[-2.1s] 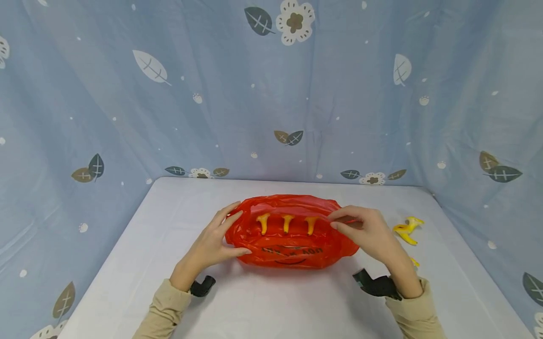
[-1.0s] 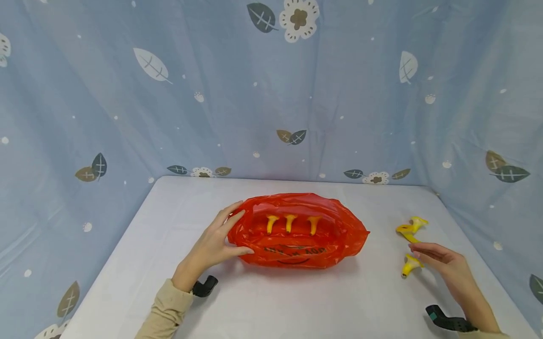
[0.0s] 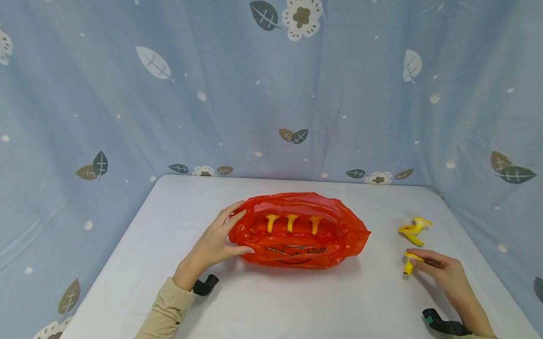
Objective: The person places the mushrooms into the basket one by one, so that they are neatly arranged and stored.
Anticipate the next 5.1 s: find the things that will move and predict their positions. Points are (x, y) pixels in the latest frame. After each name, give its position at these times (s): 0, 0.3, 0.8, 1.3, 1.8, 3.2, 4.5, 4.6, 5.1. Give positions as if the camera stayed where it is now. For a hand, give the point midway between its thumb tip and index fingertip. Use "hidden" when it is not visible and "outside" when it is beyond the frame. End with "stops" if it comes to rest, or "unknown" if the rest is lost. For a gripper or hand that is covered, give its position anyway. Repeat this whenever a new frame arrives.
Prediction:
yellow chanterelle mushroom: (411, 263) (408, 248) (389, 220) (368, 200) (333, 194) (279, 232) (278, 240) stops
right hand: (411, 256) (409, 243) (389, 215) (369, 194) (333, 187) (275, 227) (274, 237) (275, 236) (282, 229)

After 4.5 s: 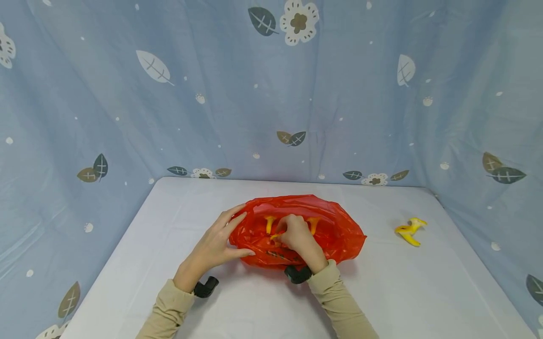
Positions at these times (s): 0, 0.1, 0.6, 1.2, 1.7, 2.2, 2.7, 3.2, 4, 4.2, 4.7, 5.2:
yellow chanterelle mushroom: (406, 235) (406, 235) (406, 235) (406, 235) (406, 235) (406, 235) (406, 235) (405, 234) (403, 238) (402, 237) (399, 237) (391, 231)
right hand: (273, 237) (274, 237) (281, 229) (312, 211) (376, 196) (406, 204) (404, 223) (404, 231) (403, 230) (402, 232) (399, 231) (392, 224)

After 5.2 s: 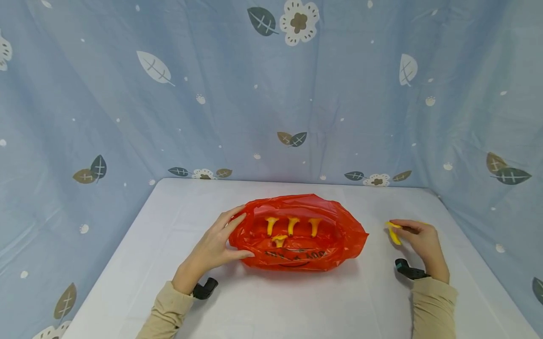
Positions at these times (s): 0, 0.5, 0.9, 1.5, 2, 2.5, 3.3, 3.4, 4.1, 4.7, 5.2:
yellow chanterelle mushroom: (393, 233) (385, 223) (383, 215) (374, 207) (344, 207) (296, 225) (301, 239) stops
right hand: (394, 226) (385, 217) (383, 209) (376, 200) (346, 201) (294, 219) (299, 235) (299, 237) (297, 244) (297, 240) (303, 231)

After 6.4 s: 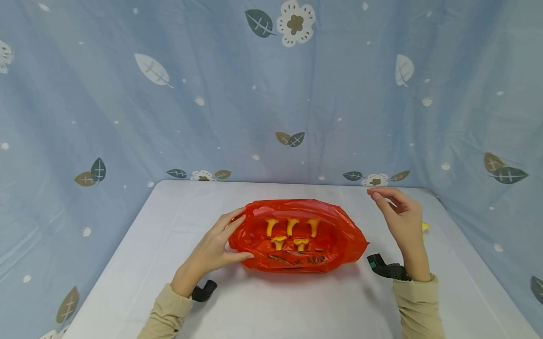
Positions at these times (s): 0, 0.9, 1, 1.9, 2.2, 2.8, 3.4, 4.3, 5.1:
yellow chanterelle mushroom: (425, 227) (425, 227) (425, 227) (420, 227) (419, 230) (420, 229) (419, 222) (402, 206) (366, 205)
right hand: (375, 194) (432, 204) (432, 207) (421, 223) (421, 226) (423, 225) (422, 217) (405, 201) (368, 199)

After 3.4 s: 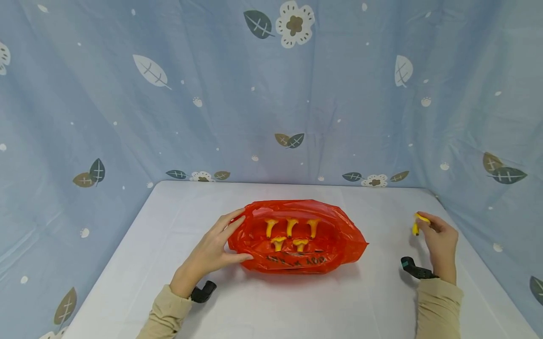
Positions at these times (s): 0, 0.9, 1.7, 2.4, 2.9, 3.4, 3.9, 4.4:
yellow chanterelle mushroom: (418, 223) (401, 207) (365, 206) (318, 230) (315, 237) (317, 238) (319, 243) (320, 244)
right hand: (421, 217) (404, 201) (367, 199) (313, 223) (309, 233) (315, 235) (322, 243) (322, 245)

